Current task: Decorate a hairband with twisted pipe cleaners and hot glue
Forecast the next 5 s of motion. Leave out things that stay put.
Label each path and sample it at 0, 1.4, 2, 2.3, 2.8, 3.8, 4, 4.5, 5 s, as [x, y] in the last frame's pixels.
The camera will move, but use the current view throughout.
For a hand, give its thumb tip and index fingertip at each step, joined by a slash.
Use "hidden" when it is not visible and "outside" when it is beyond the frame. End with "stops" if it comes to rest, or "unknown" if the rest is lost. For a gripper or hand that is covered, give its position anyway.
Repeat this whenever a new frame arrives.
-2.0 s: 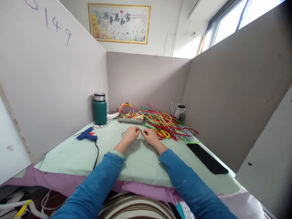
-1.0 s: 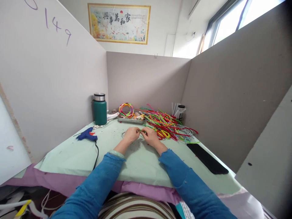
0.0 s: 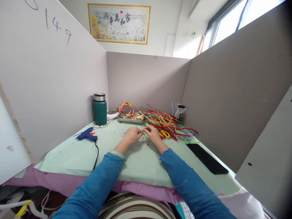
right hand: [144, 129]/[145, 131] [144, 131]/[142, 132] [142, 132]/[141, 134] [143, 132]/[141, 132] [143, 133]/[141, 132] [142, 133]/[140, 135] stops

